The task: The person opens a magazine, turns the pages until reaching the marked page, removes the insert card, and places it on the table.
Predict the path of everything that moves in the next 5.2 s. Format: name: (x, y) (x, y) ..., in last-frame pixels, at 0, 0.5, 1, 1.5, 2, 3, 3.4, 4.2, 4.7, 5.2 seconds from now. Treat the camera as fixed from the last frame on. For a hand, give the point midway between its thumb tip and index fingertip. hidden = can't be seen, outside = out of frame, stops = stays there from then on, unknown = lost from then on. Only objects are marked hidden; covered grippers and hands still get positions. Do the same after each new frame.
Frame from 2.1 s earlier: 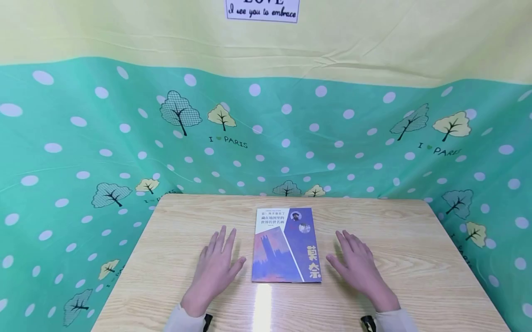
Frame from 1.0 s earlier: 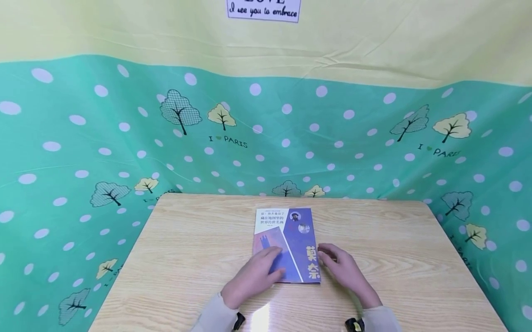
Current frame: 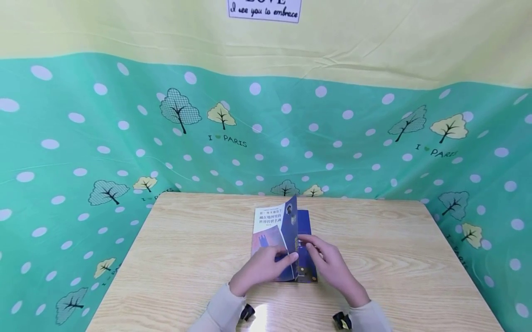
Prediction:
purple-covered illustrated magazine: (283, 243) (282, 243) (268, 241) (254, 239) (252, 239) stops
left hand: (292, 258) (281, 247) (228, 233) (193, 239) (185, 249) (212, 252) (219, 248) (248, 248) (276, 246) (267, 242)
right hand: (300, 241) (291, 241) (295, 259) (288, 269) (285, 269) (283, 268) (284, 263) (288, 244) (281, 240) (285, 240)

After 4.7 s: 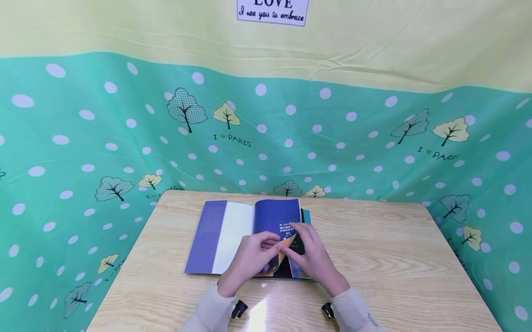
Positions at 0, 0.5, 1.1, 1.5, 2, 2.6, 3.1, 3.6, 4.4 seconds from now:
left hand: (279, 244) (270, 240) (214, 241) (187, 253) (181, 260) (191, 253) (212, 248) (227, 245) (280, 243)
right hand: (283, 238) (287, 239) (288, 256) (287, 262) (285, 266) (286, 267) (287, 267) (297, 250) (289, 240)

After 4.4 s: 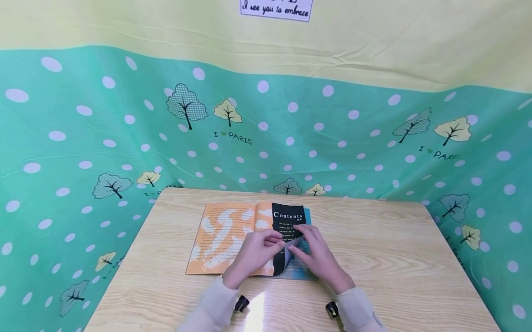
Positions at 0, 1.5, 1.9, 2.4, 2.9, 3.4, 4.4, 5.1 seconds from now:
left hand: (281, 242) (194, 252) (182, 261) (178, 267) (180, 262) (209, 251) (260, 242) (267, 248)
right hand: (290, 239) (295, 259) (294, 267) (295, 269) (301, 270) (307, 254) (290, 247) (281, 249)

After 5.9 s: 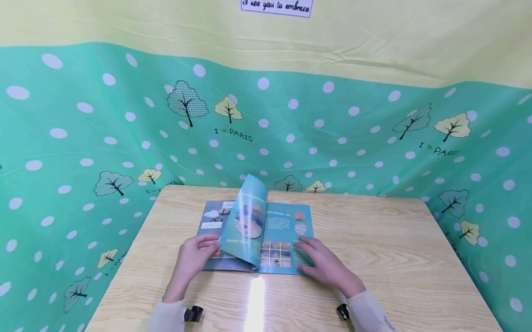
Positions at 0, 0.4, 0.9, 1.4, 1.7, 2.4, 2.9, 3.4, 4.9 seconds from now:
left hand: (215, 243) (192, 251) (186, 259) (187, 259) (188, 255) (220, 243) (246, 240) (269, 246) (195, 251)
right hand: (293, 257) (294, 264) (294, 264) (299, 264) (303, 256) (303, 251) (296, 248) (288, 253) (293, 266)

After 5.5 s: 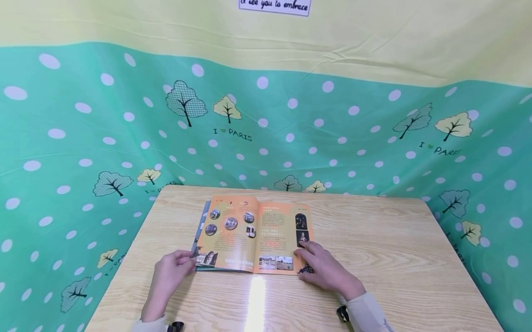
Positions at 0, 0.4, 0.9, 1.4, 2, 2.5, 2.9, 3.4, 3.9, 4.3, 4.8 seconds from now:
left hand: (188, 260) (188, 260) (188, 259) (188, 253) (209, 242) (234, 238) (256, 238) (265, 244) (249, 241) (222, 242) (193, 250)
right hand: (294, 266) (297, 267) (299, 264) (304, 255) (302, 252) (292, 248) (283, 250) (279, 254) (286, 253) (292, 262) (294, 265)

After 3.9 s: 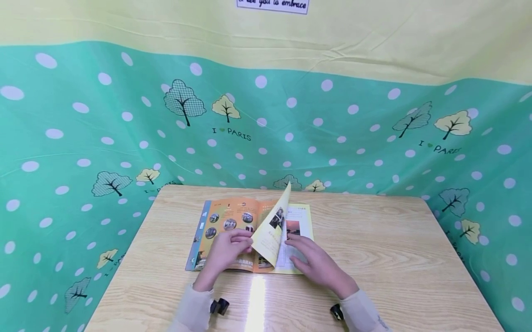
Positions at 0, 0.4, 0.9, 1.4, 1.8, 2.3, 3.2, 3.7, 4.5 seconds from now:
left hand: (248, 240) (221, 241) (192, 250) (187, 258) (187, 262) (187, 261) (210, 247) (242, 238) (261, 241)
right hand: (285, 252) (292, 261) (294, 264) (296, 266) (297, 266) (300, 255) (297, 248) (285, 244) (277, 250)

